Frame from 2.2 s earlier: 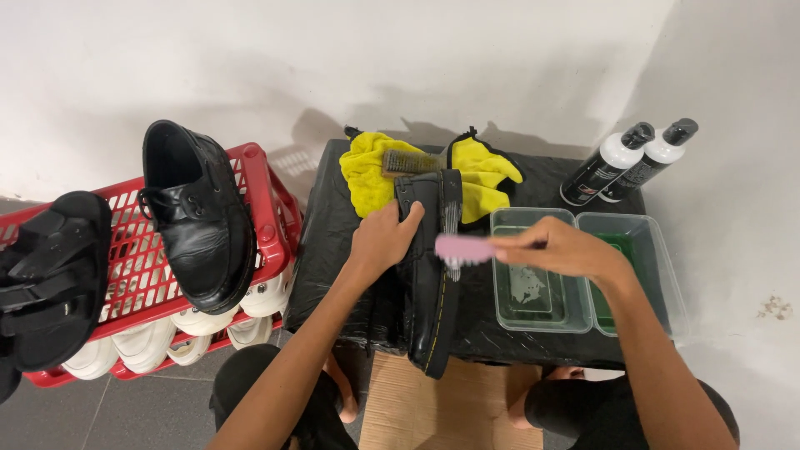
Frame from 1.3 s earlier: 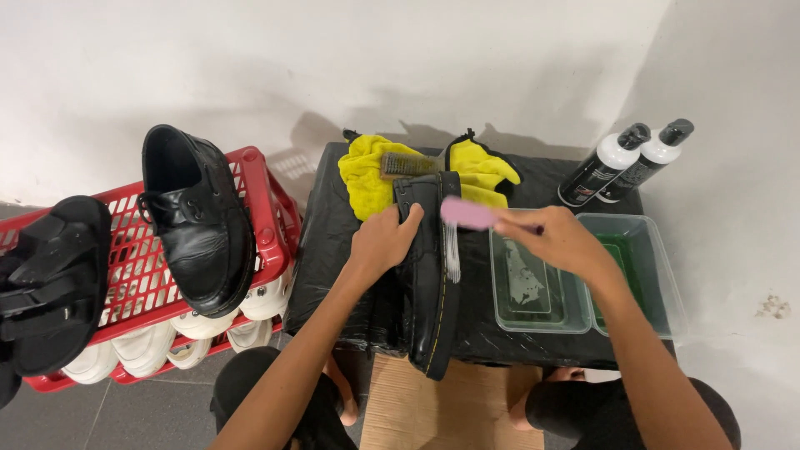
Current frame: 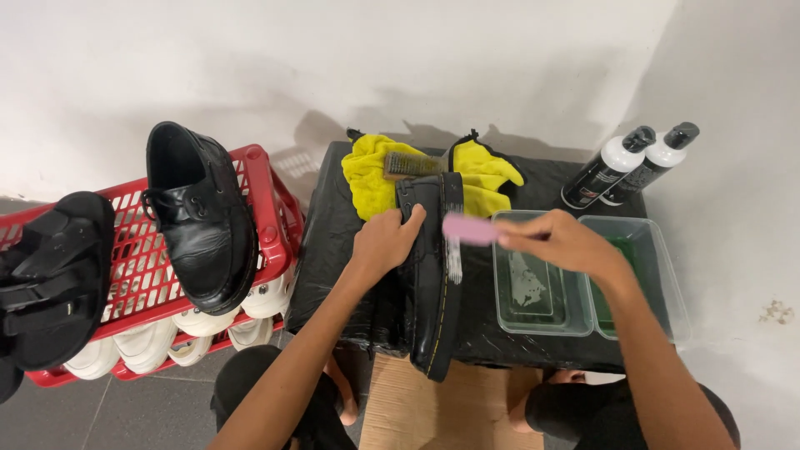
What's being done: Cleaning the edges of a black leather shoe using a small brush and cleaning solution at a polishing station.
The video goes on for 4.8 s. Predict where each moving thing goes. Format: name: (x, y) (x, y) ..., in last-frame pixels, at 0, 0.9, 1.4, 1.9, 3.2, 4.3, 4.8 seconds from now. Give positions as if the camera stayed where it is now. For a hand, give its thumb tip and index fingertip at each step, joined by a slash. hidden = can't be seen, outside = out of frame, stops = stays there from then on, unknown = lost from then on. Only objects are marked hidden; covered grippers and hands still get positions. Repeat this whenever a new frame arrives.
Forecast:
pink cleaning brush: (492, 233) (485, 204) (485, 226) (490, 220) (498, 196) (488, 218) (493, 215)
right hand: (505, 246)/(496, 232) (494, 216)/(487, 200) (492, 240)/(478, 220) (501, 235)/(493, 220) (517, 187)/(501, 182) (500, 208)/(488, 209) (506, 205)/(494, 204)

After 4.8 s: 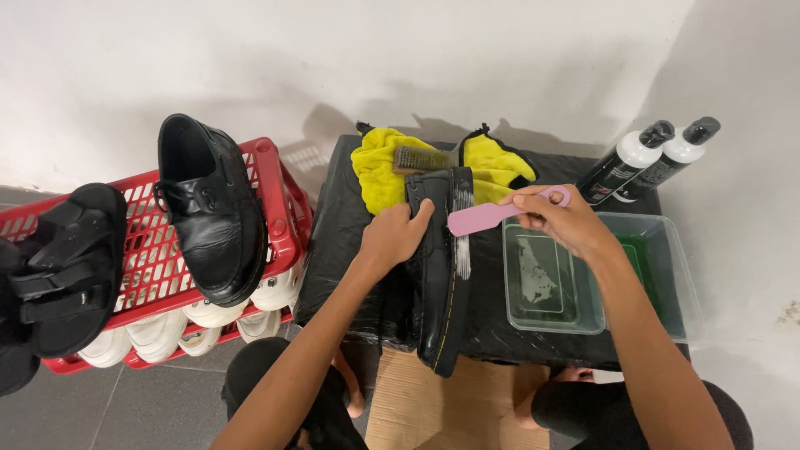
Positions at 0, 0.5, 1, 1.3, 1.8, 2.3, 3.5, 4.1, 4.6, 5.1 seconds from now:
pink cleaning brush: (505, 211) (497, 189) (497, 183) (500, 180) (508, 186) (510, 206) (516, 181) (507, 185) (516, 175) (505, 194)
right hand: (518, 200)/(506, 200) (509, 184)/(498, 176) (514, 174)/(498, 170) (515, 176)/(502, 170) (525, 177)/(510, 175) (524, 184)/(508, 189) (534, 171)/(516, 171) (523, 175)/(508, 175) (531, 168)/(513, 166) (520, 178)/(505, 180)

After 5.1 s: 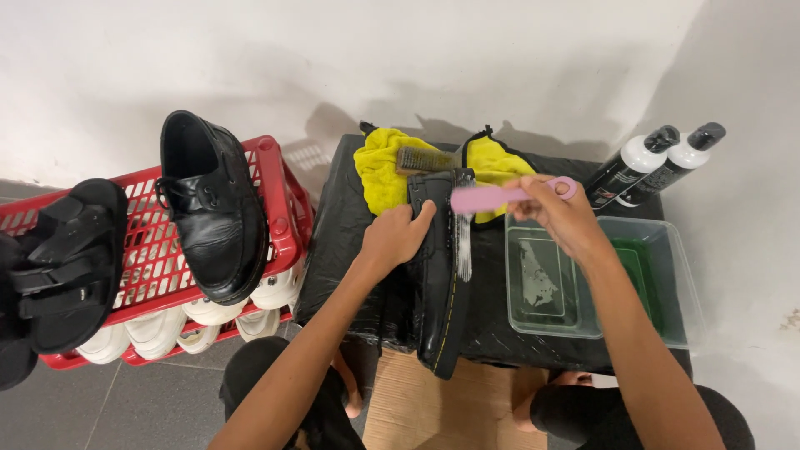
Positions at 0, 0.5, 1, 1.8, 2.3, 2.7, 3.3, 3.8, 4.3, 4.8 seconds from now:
pink cleaning brush: (509, 195) (502, 196) (505, 183) (505, 195) (513, 193) (514, 183) (518, 180) (522, 187) (514, 207) (513, 201)

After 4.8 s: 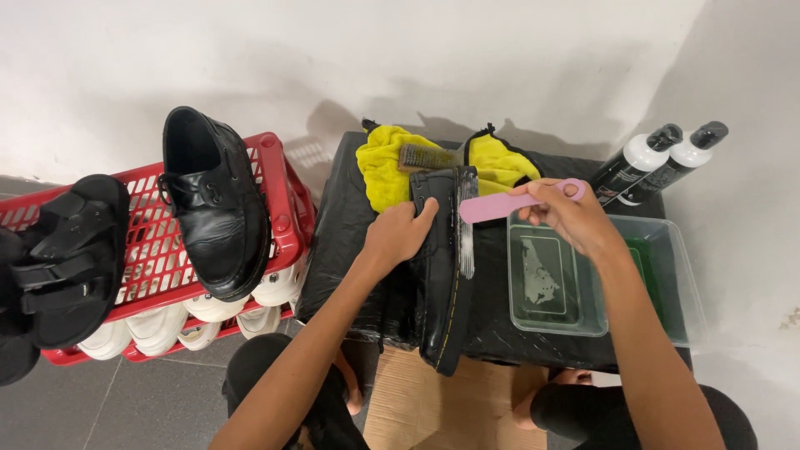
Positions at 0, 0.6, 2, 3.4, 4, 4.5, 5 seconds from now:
pink cleaning brush: (518, 201) (526, 187) (519, 190) (512, 224) (500, 225) (495, 243) (506, 213)
right hand: (531, 188)/(515, 192) (542, 178)/(526, 177) (535, 186)/(519, 182) (525, 219)/(509, 213) (505, 227)/(517, 245) (495, 243)/(519, 260) (508, 212)/(522, 233)

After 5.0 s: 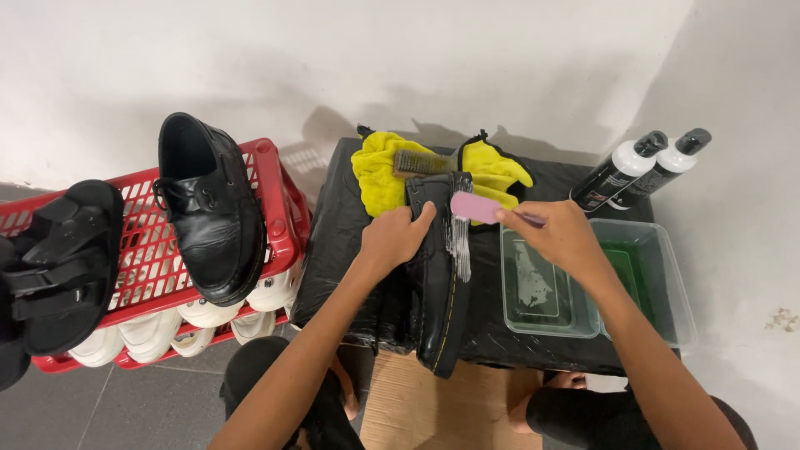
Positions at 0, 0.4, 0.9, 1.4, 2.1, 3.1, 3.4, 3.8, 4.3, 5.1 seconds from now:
pink cleaning brush: (498, 214) (489, 212) (488, 248) (492, 247) (492, 217) (499, 212) (501, 215) (496, 206) (495, 190) (506, 195)
left hand: (432, 205)/(414, 237) (432, 205)/(414, 237) (430, 205)/(411, 237) (434, 206)/(415, 237) (430, 203)/(415, 234) (433, 197)/(416, 228) (432, 199)/(414, 229) (432, 199)/(420, 216) (434, 198)/(423, 213) (432, 199)/(427, 208)
right hand: (500, 213)/(513, 233) (490, 214)/(499, 227) (492, 249)/(509, 264) (496, 247)/(522, 266) (493, 215)/(519, 236) (503, 213)/(517, 234) (504, 211)/(517, 229) (500, 205)/(505, 219) (496, 194)/(495, 188) (508, 205)/(507, 196)

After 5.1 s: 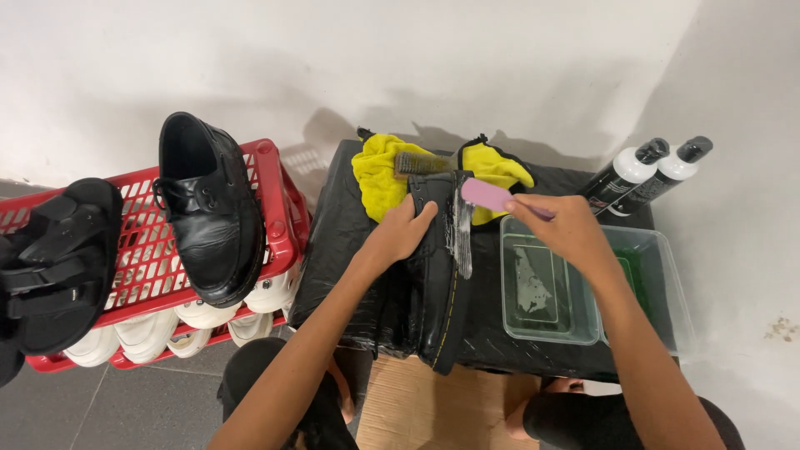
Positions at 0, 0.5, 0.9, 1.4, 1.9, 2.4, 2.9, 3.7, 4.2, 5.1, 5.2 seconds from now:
pink cleaning brush: (508, 201) (509, 211) (500, 210) (499, 225) (502, 233) (504, 213) (500, 213) (504, 209) (512, 212) (508, 230) (510, 214)
left hand: (433, 203)/(428, 212) (433, 204)/(430, 204) (434, 204)/(432, 207) (435, 204)/(433, 198) (431, 209)/(430, 208) (442, 206)/(443, 198) (429, 212)/(435, 220) (441, 211)/(425, 214) (434, 209)/(421, 231) stops
right hand: (510, 212)/(509, 202) (512, 224)/(508, 210) (505, 225)/(503, 216) (507, 241)/(501, 234) (510, 237)/(498, 227) (511, 225)/(505, 209) (504, 225)/(499, 212) (508, 221)/(504, 207) (518, 225)/(508, 214) (511, 237)/(501, 229) (517, 229)/(512, 221)

